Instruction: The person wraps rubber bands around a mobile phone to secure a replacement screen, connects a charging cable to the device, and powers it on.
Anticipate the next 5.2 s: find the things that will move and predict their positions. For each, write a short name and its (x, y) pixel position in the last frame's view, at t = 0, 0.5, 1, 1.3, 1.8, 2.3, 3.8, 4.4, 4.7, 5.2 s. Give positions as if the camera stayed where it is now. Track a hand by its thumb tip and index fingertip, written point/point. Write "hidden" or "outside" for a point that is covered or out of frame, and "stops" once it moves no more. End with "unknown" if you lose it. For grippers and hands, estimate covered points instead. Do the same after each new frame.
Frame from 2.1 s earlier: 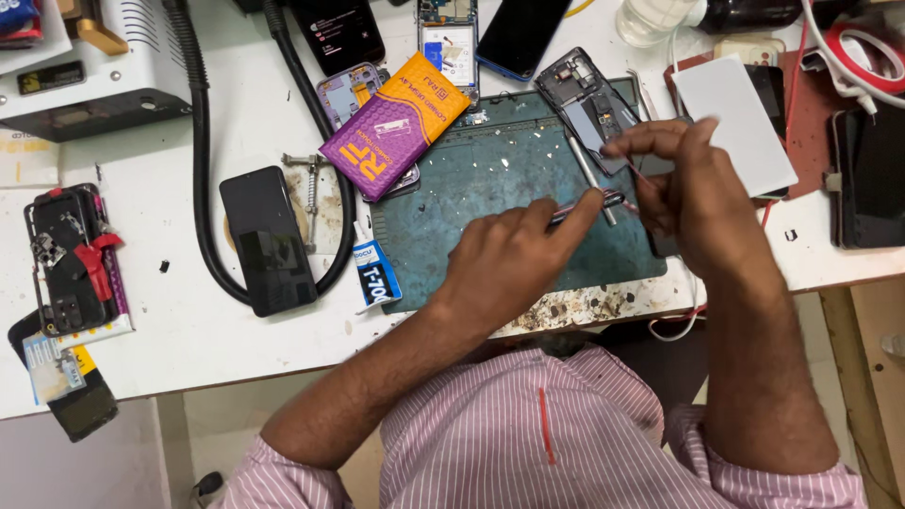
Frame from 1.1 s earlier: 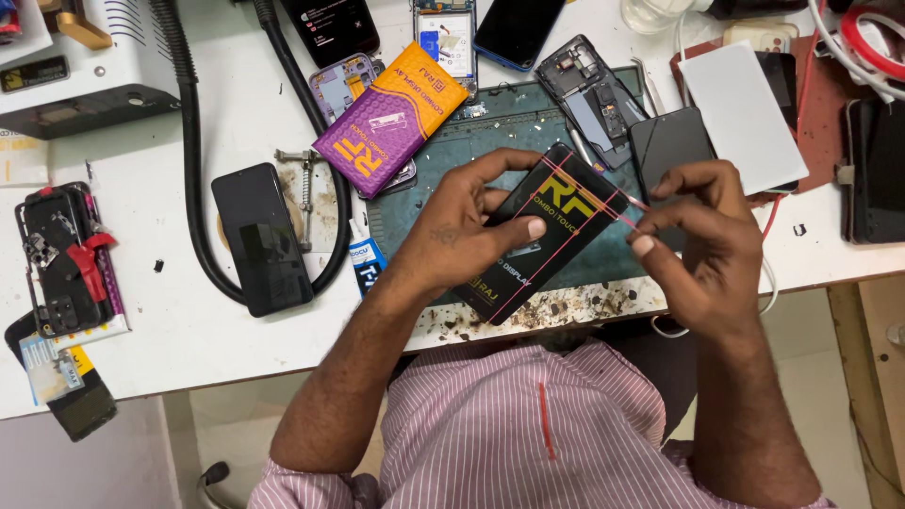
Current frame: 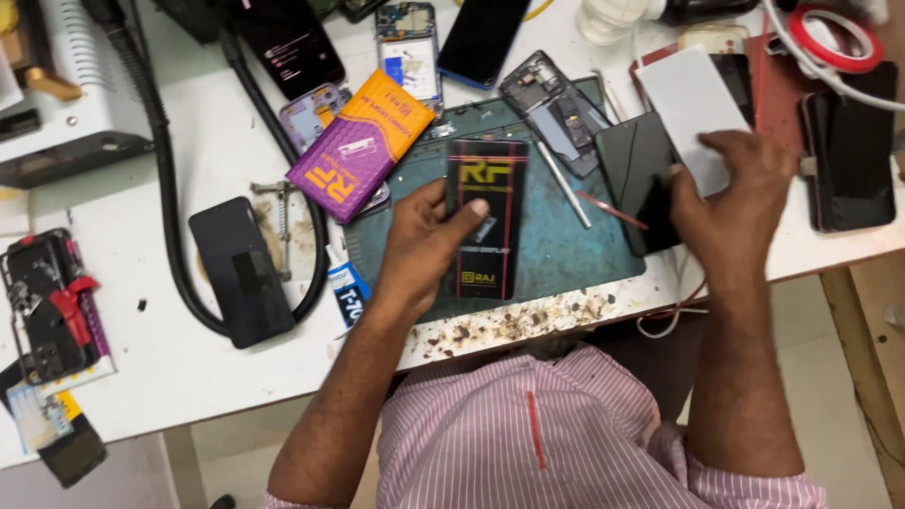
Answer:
phone with RF-branded replacement screen: (485, 219) (486, 213) (500, 210) (496, 212) (492, 210) (476, 213) (495, 217) (495, 217) (527, 248) (484, 216)
white power bank: (697, 116) (778, 108) (715, 121) (710, 100) (723, 90) (848, 87) (714, 141) stops
stack of black and cream-cased phones: (727, 64) (727, 64) (727, 64) (759, 46) (740, 35) (833, 92) (655, 84) stops
red rubber band: hidden hidden hidden hidden hidden hidden (506, 214) (523, 230) (512, 220) (605, 186)
left hand: (485, 209)/(488, 187) (474, 202)/(479, 181) (479, 198)/(487, 179) (476, 200)/(483, 181) (473, 200)/(480, 181) (460, 198)/(469, 179) (515, 230)/(514, 213) (490, 224)/(490, 224) (529, 244)/(515, 201) (480, 218)/(496, 189)
right hand: (681, 171)/(707, 140) (789, 146)/(837, 134) (724, 150)/(792, 121) (666, 132)/(754, 88) (669, 127)/(776, 62) (824, 75)/(817, 74) (515, 223)/(517, 209) (571, 259)/(565, 257) (498, 267)/(513, 188) (584, 205)/(590, 159)

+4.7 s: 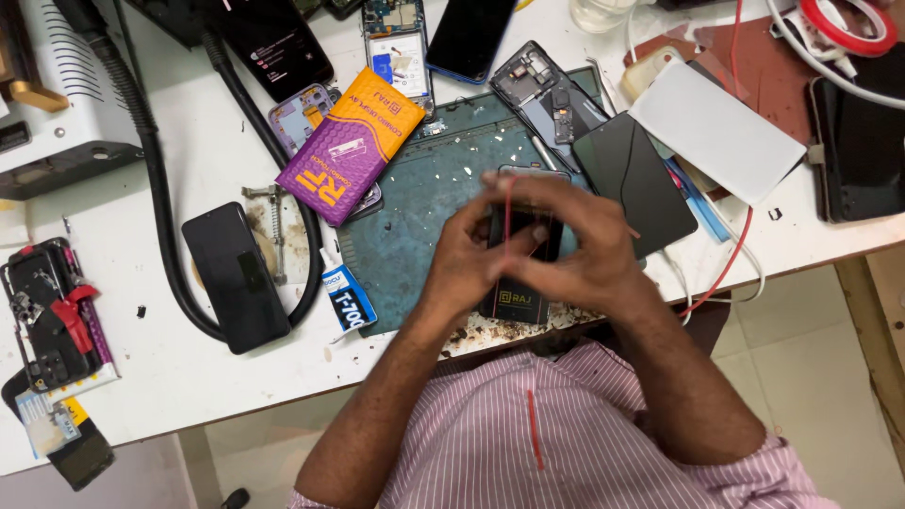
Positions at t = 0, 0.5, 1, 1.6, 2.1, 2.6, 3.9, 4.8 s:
phone with RF-branded replacement screen: (523, 247) (477, 217) (533, 231) (544, 227) (475, 182) (558, 248) (509, 248) (478, 206)
red rubber band: (508, 219) (605, 179) (545, 243) (547, 240) (561, 166) (614, 193) (526, 219) hidden
left hand: (529, 240)/(514, 196) (476, 216)/(493, 185) (566, 273)/(536, 190) (559, 254)/(533, 210) (451, 174)/(514, 158) (558, 299)/(562, 199) (458, 192)/(552, 205) (466, 191)/(474, 164)
right hand: (494, 267)/(507, 187) (584, 200)/(589, 152) (570, 316)/(515, 195) (560, 304)/(538, 194) (798, 148)/(701, 195) (729, 114)/(605, 153) (567, 235)/(560, 224) (693, 192)/(691, 173)

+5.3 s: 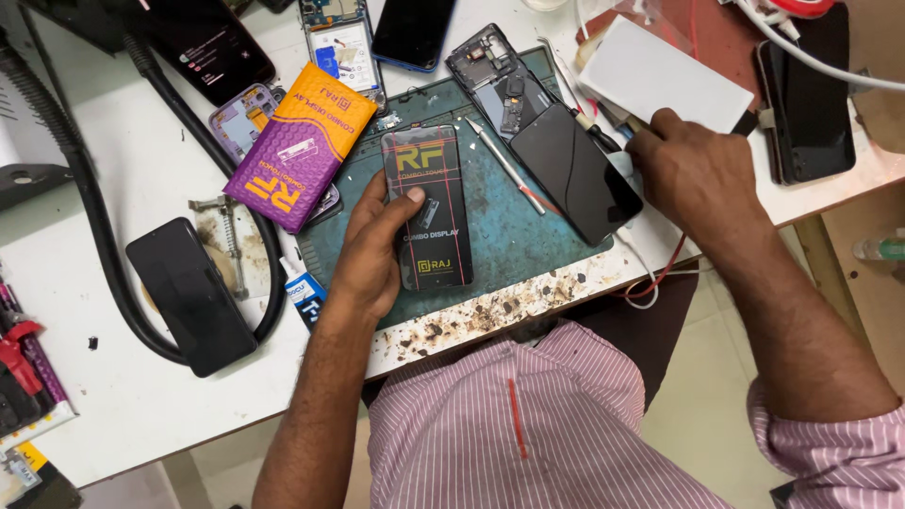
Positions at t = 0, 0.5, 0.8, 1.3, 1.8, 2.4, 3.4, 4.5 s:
phone with RF-branded replacement screen: (427, 208) (390, 202) (387, 212) (394, 208) (408, 210) (416, 207) (436, 325) (416, 244)
red rubber band: hidden (587, 158) (498, 202) (475, 183) (475, 190) (468, 249) (511, 285) (474, 210)
red rubber band: hidden (584, 159) (490, 212) (481, 223) stops
left hand: (418, 194)/(423, 161) (373, 191)/(377, 154) (374, 199)/(371, 161) (393, 203)/(338, 143) (420, 219)/(422, 196) (446, 235)/(435, 232) (368, 234)/(467, 215) (373, 206)/(461, 212)
right hand: (647, 160)/(641, 151) (598, 158)/(606, 156) (513, 201)/(494, 181) (535, 186)/(518, 175) (484, 176)/(491, 169) (513, 260)/(504, 273) (510, 297)/(510, 275) (602, 193)/(615, 224)

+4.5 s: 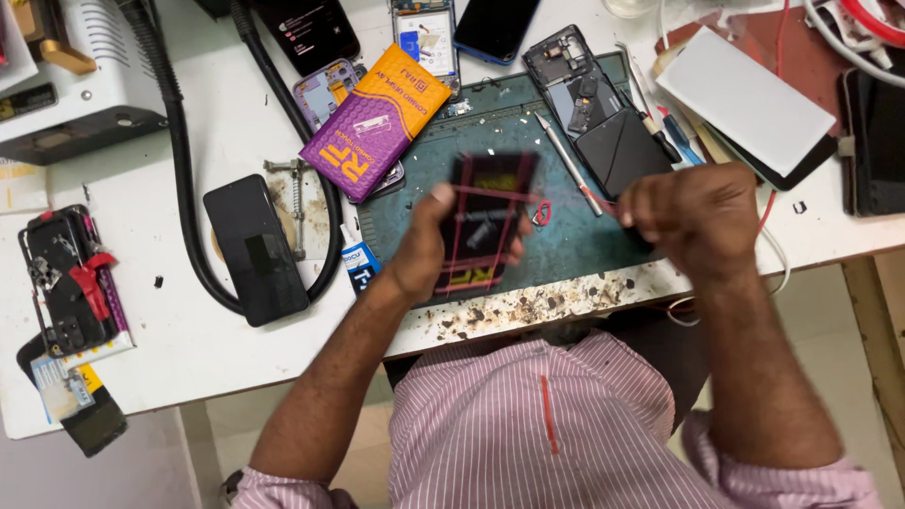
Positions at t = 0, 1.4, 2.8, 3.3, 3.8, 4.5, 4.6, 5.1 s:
phone with RF-branded replacement screen: (484, 223) (522, 248) (477, 184) (477, 184) (477, 184) (492, 283) (493, 284) (524, 232)
red rubber band: (543, 213) hidden (524, 209) (497, 198) (536, 215) (556, 225) (549, 236) (561, 203)
left hand: (447, 182)/(524, 201) (492, 187)/(575, 233) (520, 212)/(520, 206) (491, 197)/(492, 197) (506, 218)/(506, 217) (506, 265)/(548, 217) (506, 266)/(553, 223) (542, 266)/(527, 218)
right hand: (682, 194)/(684, 230) (602, 208)/(596, 201) (537, 211)/(534, 194) (582, 190)/(571, 168) (578, 227)/(565, 220) (554, 314)/(542, 256) (545, 303)/(542, 266) (546, 239)/(547, 227)

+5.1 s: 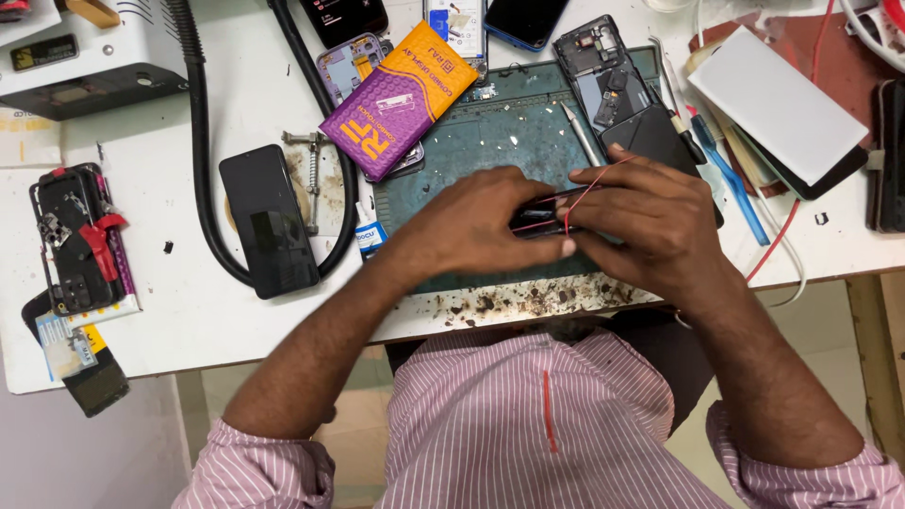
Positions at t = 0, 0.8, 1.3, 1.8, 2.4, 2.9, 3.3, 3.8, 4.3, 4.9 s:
phone with RF-branded replacement screen: (552, 215) (500, 167) (590, 252) (558, 196) (557, 196) (560, 233) (491, 187) (499, 184) (499, 184) (531, 181)
red rubber band: (585, 191) (568, 162) (587, 208) (559, 207) (560, 197) (573, 229) (493, 168) hidden hidden hidden
red rubber band: (590, 188) (590, 188) hidden hidden hidden hidden (587, 197) (562, 198) (540, 228) (574, 219)
left hand: (561, 254)/(546, 206) (470, 162)/(536, 179) (579, 298)/(578, 200) (556, 247)/(540, 148) (527, 228)/(544, 145) (545, 227)/(548, 191) (480, 191)/(450, 116) (517, 217)/(514, 190) (505, 212)/(504, 208) (520, 197)/(457, 116)
right hand: (566, 228)/(569, 215) (790, 154)/(699, 185) (722, 107)/(604, 142) (564, 261)/(572, 250) (611, 203)/(621, 163) (611, 220)/(606, 165) (602, 191)/(598, 173) (573, 194)/(582, 183) (581, 249)/(571, 260) (579, 240)/(598, 177)

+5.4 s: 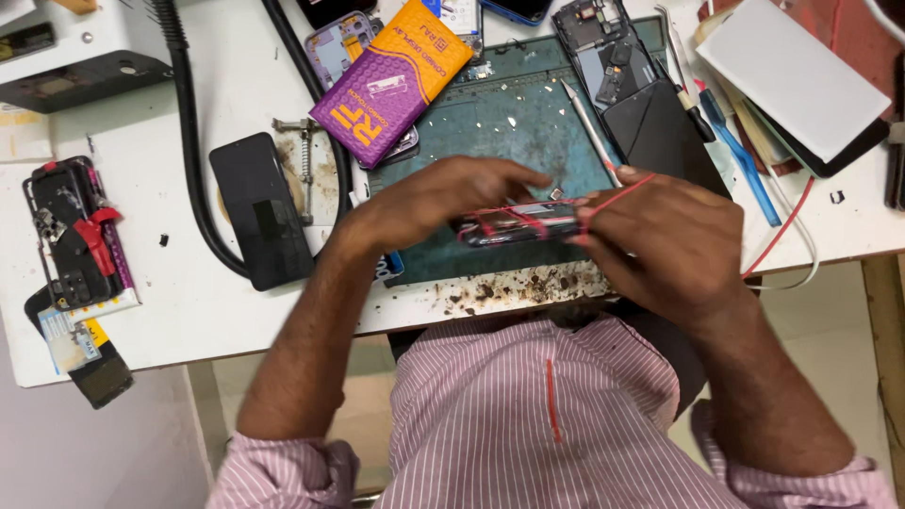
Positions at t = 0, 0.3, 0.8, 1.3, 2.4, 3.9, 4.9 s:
phone with RF-branded replacement screen: (526, 222) (538, 201) (603, 229) (643, 271) (591, 207) (532, 175) (542, 180)
red rubber band: (617, 195) (585, 180) (617, 191) (615, 168) hidden hidden hidden
left hand: (498, 181)/(551, 183) (562, 239)/(547, 188) (560, 247)/(585, 170) (579, 314)/(613, 203) (559, 274)/(581, 202) (505, 200)/(486, 102) (545, 215)/(497, 113)
right hand: (575, 230)/(593, 212) (559, 217)/(557, 193) (622, 259)/(622, 220) (758, 79)/(633, 138) (631, 222)/(649, 183) (571, 224)/(603, 199) (570, 224)/(558, 189)

